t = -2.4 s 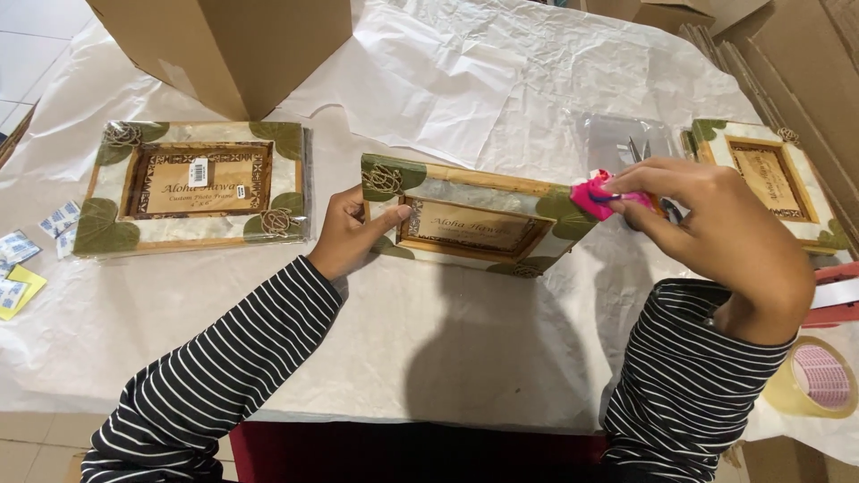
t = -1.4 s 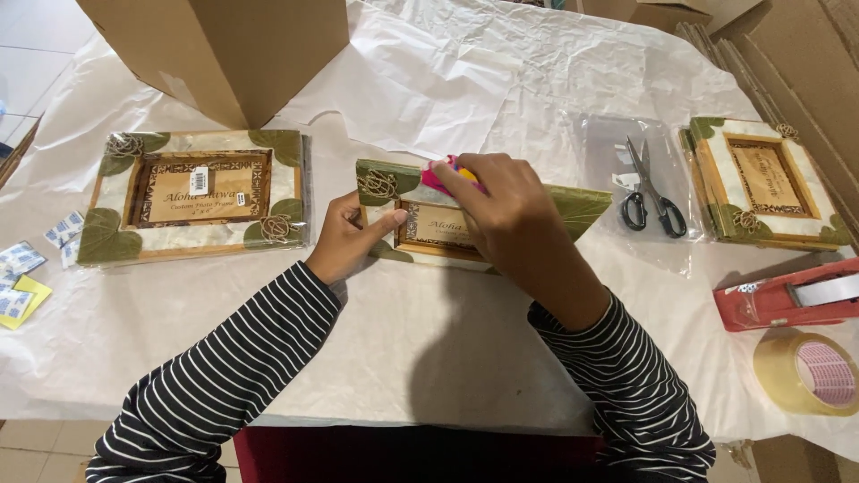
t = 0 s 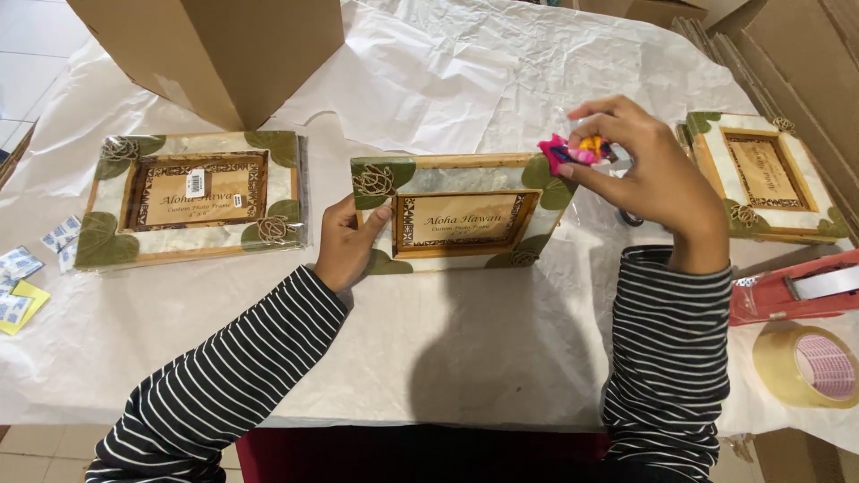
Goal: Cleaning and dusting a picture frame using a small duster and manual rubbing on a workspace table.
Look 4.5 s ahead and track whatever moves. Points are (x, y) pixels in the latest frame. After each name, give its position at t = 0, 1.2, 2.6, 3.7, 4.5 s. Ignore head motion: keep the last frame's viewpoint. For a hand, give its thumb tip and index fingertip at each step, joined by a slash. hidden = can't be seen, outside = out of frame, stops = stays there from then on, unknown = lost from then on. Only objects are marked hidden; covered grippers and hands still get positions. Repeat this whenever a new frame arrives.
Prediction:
small pink multicolored dusting cloth: (570, 153) (556, 132) (420, 190) (533, 130) (565, 126)
left hand: (386, 206)/(392, 205) (364, 209)/(377, 221) (379, 225)/(380, 215) (407, 223)/(375, 200) (405, 219)/(376, 199)
right hand: (563, 171)/(568, 147) (556, 143)/(562, 129) (414, 219)/(408, 205) (540, 136)/(548, 135) (563, 109)/(564, 139)

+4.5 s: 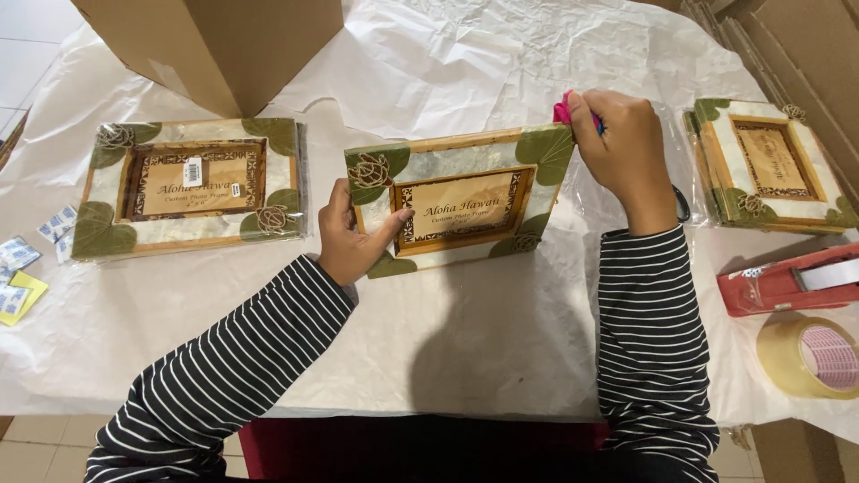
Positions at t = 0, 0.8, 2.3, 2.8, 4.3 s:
photo frame with green leaf corners: (459, 203) (461, 210) (467, 224) (475, 236) (477, 237)
small pink multicolored dusting cloth: (573, 115) (549, 134) (502, 172) (440, 207) (474, 215)
left hand: (407, 211)/(377, 190) (407, 219)/(374, 190) (410, 227)/(377, 209) (405, 247)/(362, 205) (411, 242)/(381, 214)
right hand: (571, 97)/(571, 129) (524, 119)/(549, 136) (483, 157)/(497, 178) (427, 214)/(456, 206) (445, 220)/(455, 203)

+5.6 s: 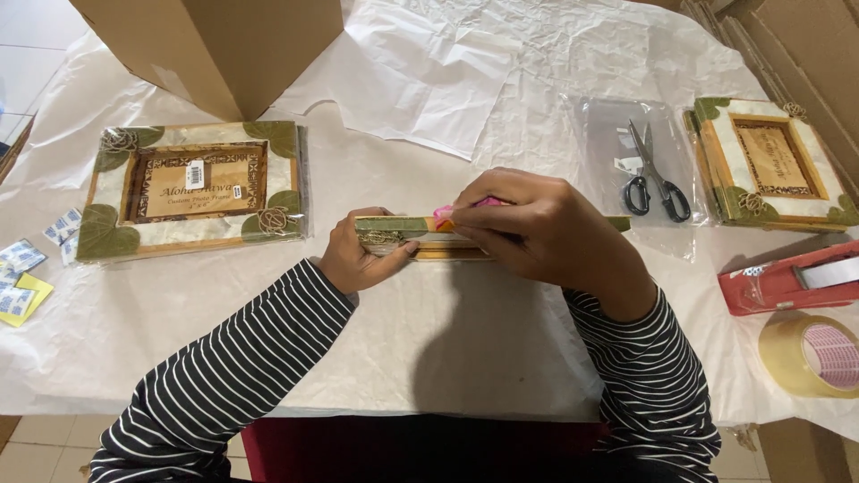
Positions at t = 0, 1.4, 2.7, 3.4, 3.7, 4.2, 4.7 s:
small pink multicolored dusting cloth: (463, 213) (543, 209) (461, 206) (470, 210) (483, 205) (512, 202) (528, 200)
left hand: (410, 244)/(383, 222) (412, 241)/(387, 209) (412, 240)/(399, 209) (411, 238)/(398, 207) (410, 237)/(387, 204) (411, 237)/(393, 203) (411, 237)/(396, 205)
right hand: (457, 226)/(456, 229) (537, 215)/(521, 209) (444, 218)/(451, 202) (459, 208)/(458, 205) (469, 200)/(468, 198) (494, 203)/(495, 200) (509, 205)/(509, 201)

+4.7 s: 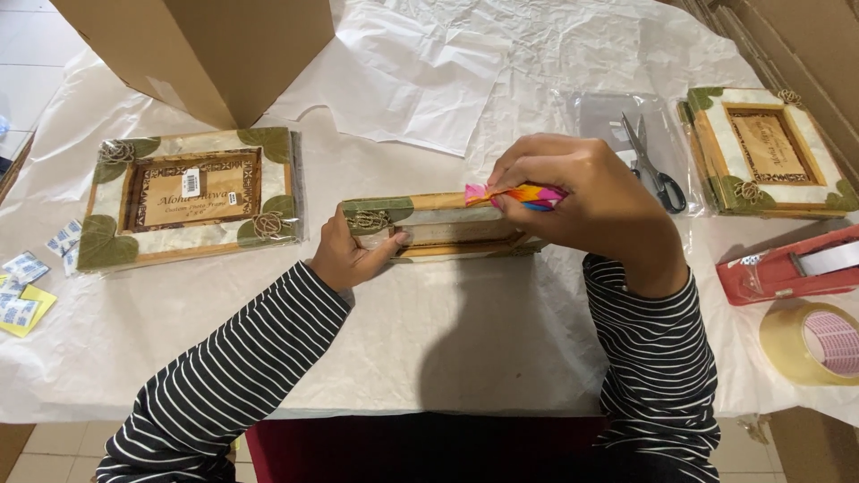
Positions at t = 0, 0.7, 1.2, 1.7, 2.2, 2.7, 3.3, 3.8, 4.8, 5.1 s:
small pink multicolored dusting cloth: (511, 196) (572, 180) (564, 158) (438, 171) (423, 195) (427, 193) (417, 198) (431, 196) (509, 186) (528, 185)
left hand: (403, 237)/(387, 206) (401, 234)/(378, 201) (398, 233)/(378, 200) (398, 233)/(380, 199) (399, 236)/(376, 200) (398, 229)/(377, 200) (399, 226)/(373, 182) (398, 230)/(376, 198) stops
right hand: (492, 201)/(492, 198) (562, 199)/(551, 181) (558, 167)/(565, 129) (468, 176)/(449, 176) (435, 209)/(434, 202) (428, 191)/(418, 186) (441, 204)/(426, 208) (453, 199)/(443, 205) (519, 193)/(505, 196) (537, 194)/(517, 189)

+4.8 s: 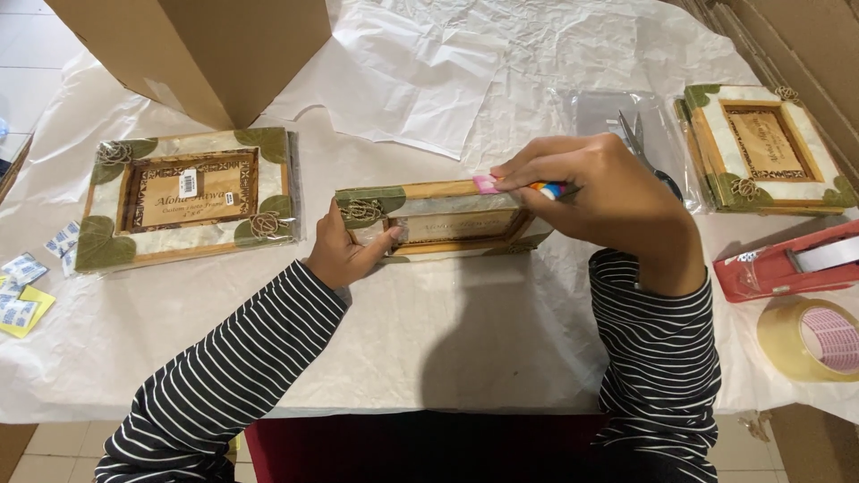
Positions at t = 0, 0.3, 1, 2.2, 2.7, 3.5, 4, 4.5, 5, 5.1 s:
small pink multicolored dusting cloth: (503, 185) (523, 184) (562, 179) (407, 175) (408, 176) (421, 176) (450, 160) (478, 144) (456, 152) (451, 153)
right hand: (513, 191)/(500, 194) (532, 192)/(511, 188) (574, 159)/(571, 179) (429, 187)/(404, 180) (414, 198)/(411, 175) (429, 188)/(425, 181) (439, 179)/(431, 174) (488, 136)/(472, 135) (431, 169)/(417, 166) (423, 174)/(411, 170)

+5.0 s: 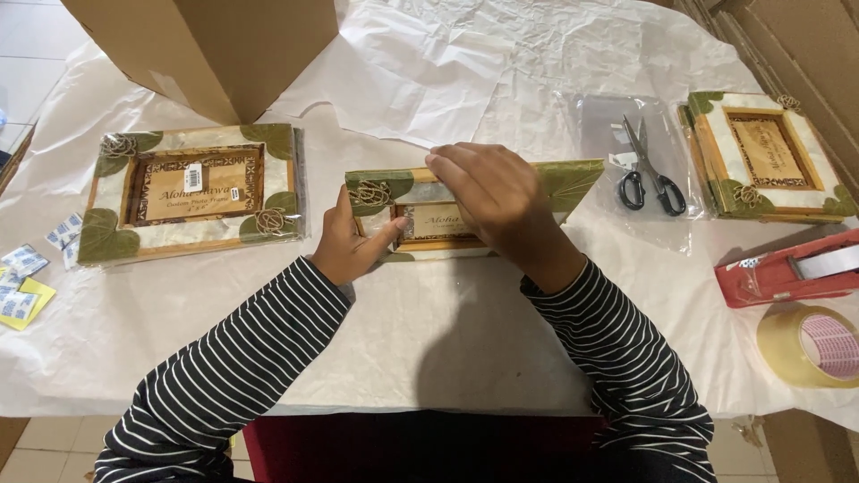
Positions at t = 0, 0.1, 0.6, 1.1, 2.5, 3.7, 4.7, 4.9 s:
small pink multicolored dusting cloth: (468, 150) (464, 151) (442, 159) hidden hidden hidden (580, 148) (607, 135)
right hand: (443, 167)/(430, 164) (435, 172)/(423, 168) (456, 185)/(443, 164) (499, 165)/(482, 153) (478, 169)/(462, 182) (595, 153)/(555, 155) (606, 146)/(575, 155) (620, 134)/(586, 130)

